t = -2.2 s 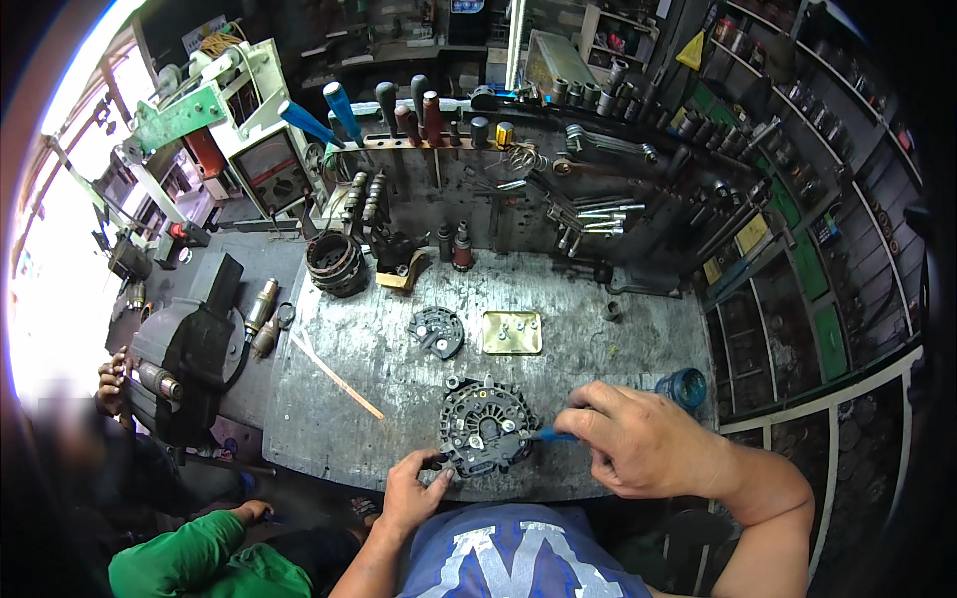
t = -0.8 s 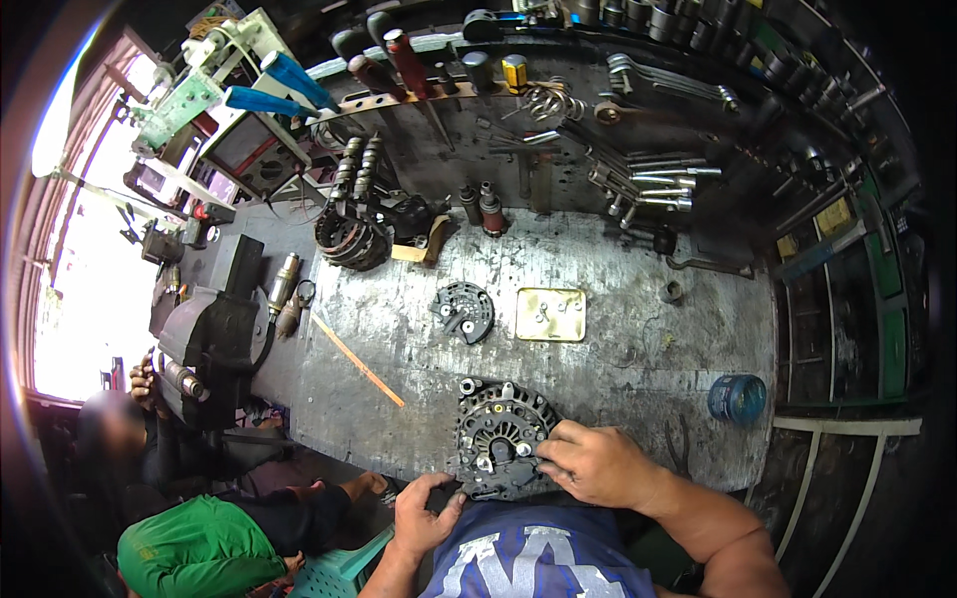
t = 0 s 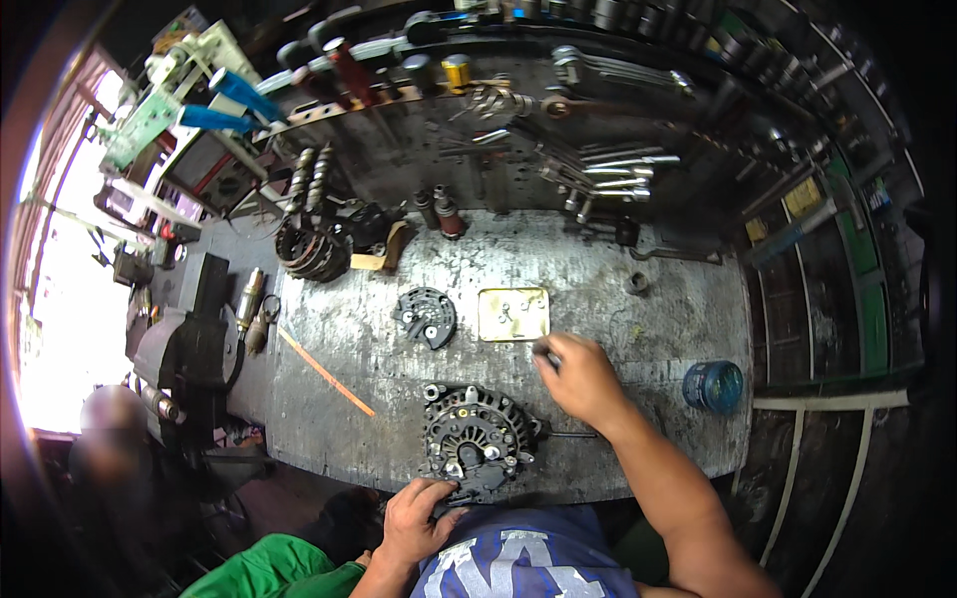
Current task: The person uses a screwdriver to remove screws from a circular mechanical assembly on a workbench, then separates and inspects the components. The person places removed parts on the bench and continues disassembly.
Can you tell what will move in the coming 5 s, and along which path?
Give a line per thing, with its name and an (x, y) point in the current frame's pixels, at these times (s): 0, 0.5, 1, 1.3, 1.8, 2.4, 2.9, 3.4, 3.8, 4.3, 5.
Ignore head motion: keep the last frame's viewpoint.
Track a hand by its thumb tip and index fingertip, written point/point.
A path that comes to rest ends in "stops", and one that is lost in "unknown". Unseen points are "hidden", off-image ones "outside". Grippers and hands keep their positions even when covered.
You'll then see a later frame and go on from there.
blue-handled screwdriver: (550, 359) (535, 403) (530, 462) (547, 471) (557, 501) hidden hidden (555, 513) (559, 465) (575, 430) (591, 393)
black voltage regulator: (476, 481) (466, 483) (475, 482) (492, 505) (484, 522) (469, 538) (467, 520) (479, 531) (454, 503) (434, 494) (448, 452)
left hand: (466, 510)/(450, 486) (455, 498)/(434, 479) (455, 489)/(439, 470) (476, 512)/(457, 492) (466, 525)/(451, 517) (454, 520)/(441, 528) (457, 511)/(438, 510) (477, 521)/(443, 523) (453, 513)/(428, 506) (438, 505)/(411, 499) (446, 458)/(419, 445)
right hand: (536, 360)/(536, 350) (525, 403)/(522, 387) (508, 473)/(511, 447) (522, 489)/(525, 466) (523, 517)/(524, 502) (529, 542)/(531, 551) (524, 532)/(527, 537) (519, 531)/(523, 524) (531, 485)/(530, 457) (584, 413)/(576, 383) (575, 426)/(580, 394)

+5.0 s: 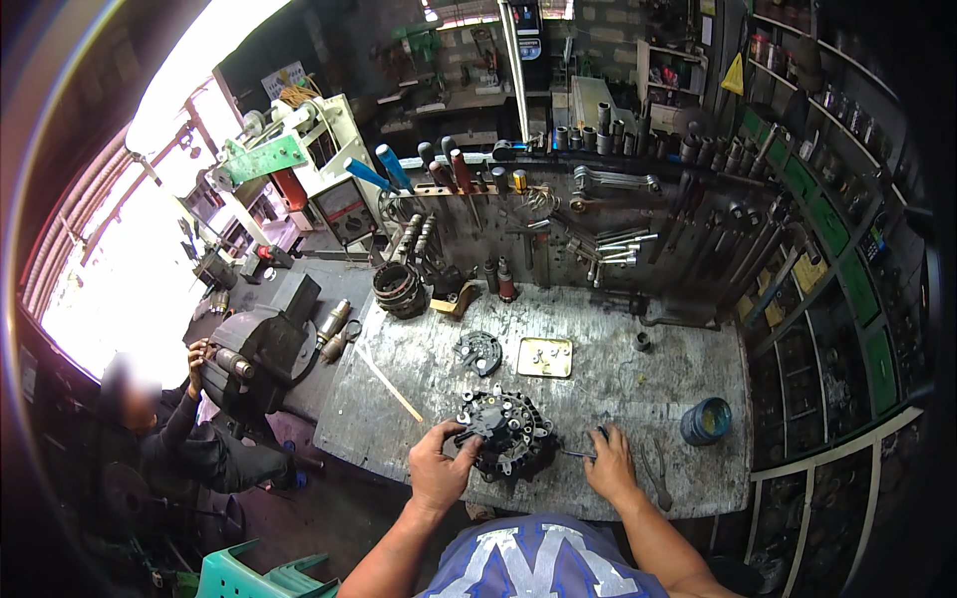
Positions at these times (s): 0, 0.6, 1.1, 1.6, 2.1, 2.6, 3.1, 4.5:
blue-handled screwdriver: (603, 435) hidden hidden (614, 462) stops
black voltage regulator: (480, 431) (492, 424) (500, 421) (500, 421) (419, 407) (410, 459) (424, 451) (420, 456)
black plastic alternator cover: (478, 353) (478, 353) (476, 353) (580, 347) (557, 392) (502, 429) stops
left hand: (477, 438)/(459, 426) (490, 450)/(468, 421) (440, 478)/(414, 445) (468, 479)/(448, 434) (430, 425)/(411, 413) (423, 469)/(405, 462) (434, 463)/(417, 453) (432, 471)/(413, 458)
right hand: (586, 460)/(593, 431) (549, 397)/(552, 369) (477, 384)/(470, 344) (568, 371)/(589, 333) (558, 425)/(566, 376) (531, 443)/(499, 412) (530, 436)/(508, 408) (518, 449)/(497, 409)

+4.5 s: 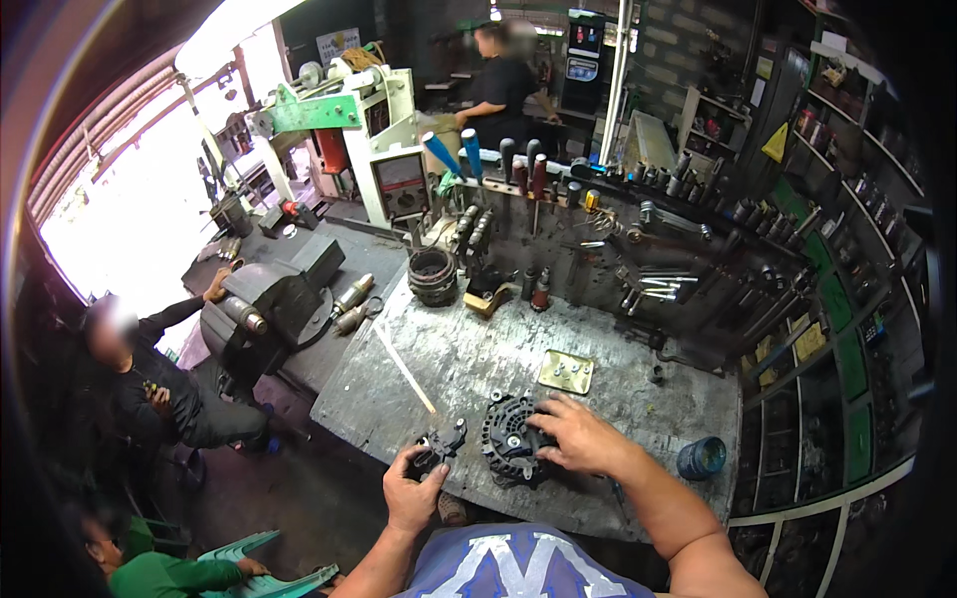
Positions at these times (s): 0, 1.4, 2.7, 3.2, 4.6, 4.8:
round alternator body: (517, 440) (517, 440) (521, 419) (544, 327) stops
black voltage regulator: (438, 448) hidden hidden hidden (466, 428) (409, 401)
black plastic alternator cover: (517, 431) (524, 433) (518, 421) (547, 316) stops
shallow metal tray with screws: (565, 372) (573, 342) (594, 319) stops
left hand: (447, 465)/(428, 449) (428, 484)/(404, 452) (513, 466)/(497, 407) (529, 381)/(517, 326) (477, 429)/(474, 412) (430, 408)/(413, 384)
right hand: (539, 455)/(526, 414) (574, 367)/(580, 341) (519, 473)/(555, 405) (538, 380)/(578, 320) (482, 446)/(482, 433) (458, 349)/(460, 349)

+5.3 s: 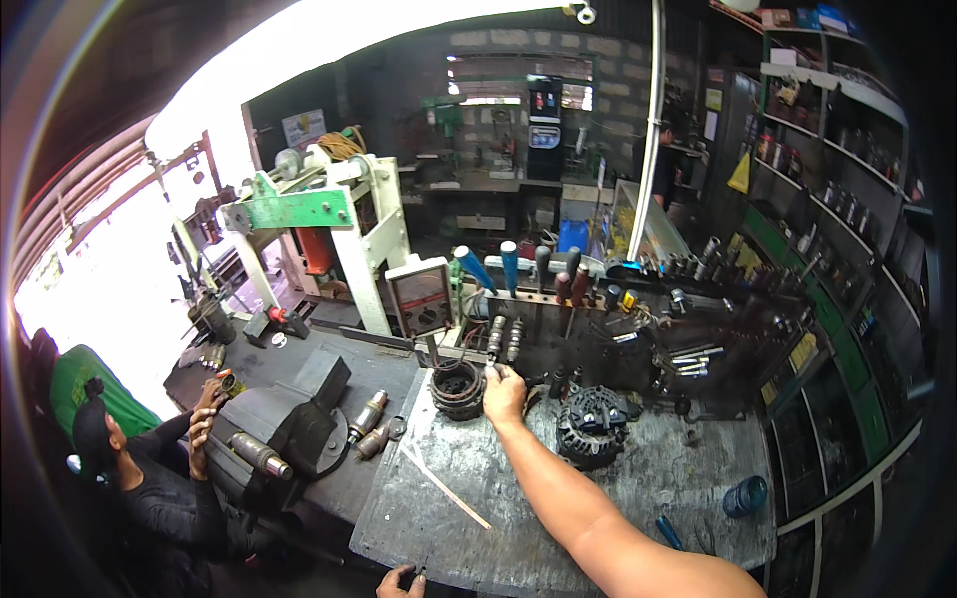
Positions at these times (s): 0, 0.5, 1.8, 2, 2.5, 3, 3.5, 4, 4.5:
blue-handled screwdriver: (668, 534) (668, 534) (531, 269) (529, 269) (524, 266) (532, 271) (524, 273) (530, 266) (530, 266)
black voltage regulator: (408, 577) (441, 546) (413, 569) (420, 556) (448, 568) hidden hidden hidden (508, 543)
dark metal pliers: (706, 540) (706, 540) hidden hidden hidden hidden hidden hidden (662, 499)
left hand: (421, 574)/(410, 565) (451, 550)/(449, 539) (424, 569)/(417, 560) (433, 560)/(425, 548) (458, 573)/(455, 561) (451, 595)/(441, 586) outside (441, 593)/(433, 584) (520, 549)/(517, 536)
right hand: (487, 366)/(488, 366) (577, 523)/(585, 505) (530, 260)/(531, 235) (523, 263)/(528, 243) (513, 253)/(522, 239) (529, 264)/(534, 256) (516, 256)/(524, 249) (525, 268)/(525, 229) (649, 504)/(657, 495)

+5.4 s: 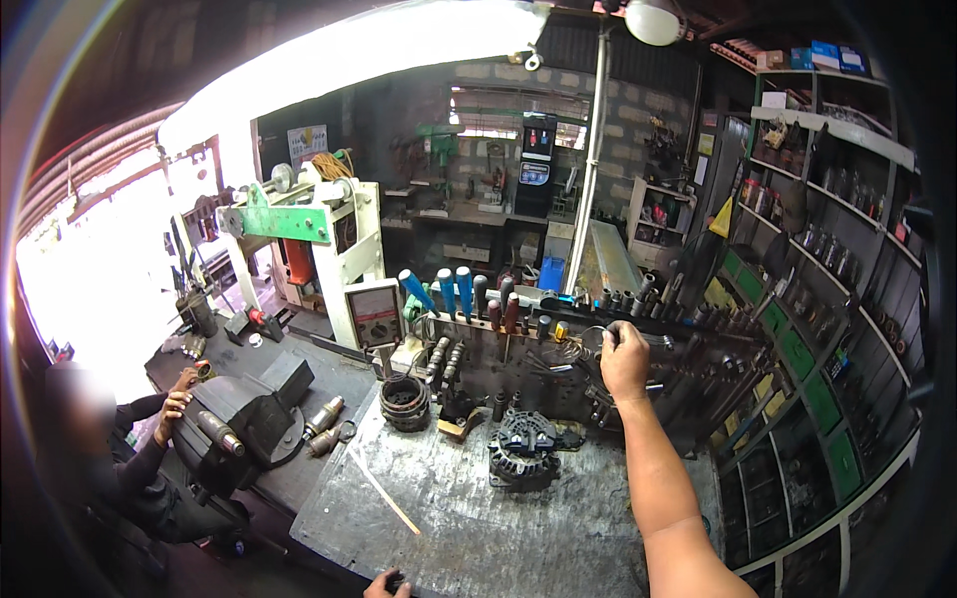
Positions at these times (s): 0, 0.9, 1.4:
black voltage regulator: (395, 580) (355, 575) hidden
left hand: (407, 583)/(396, 570) (366, 577)/(358, 567) (359, 585)/(349, 573)

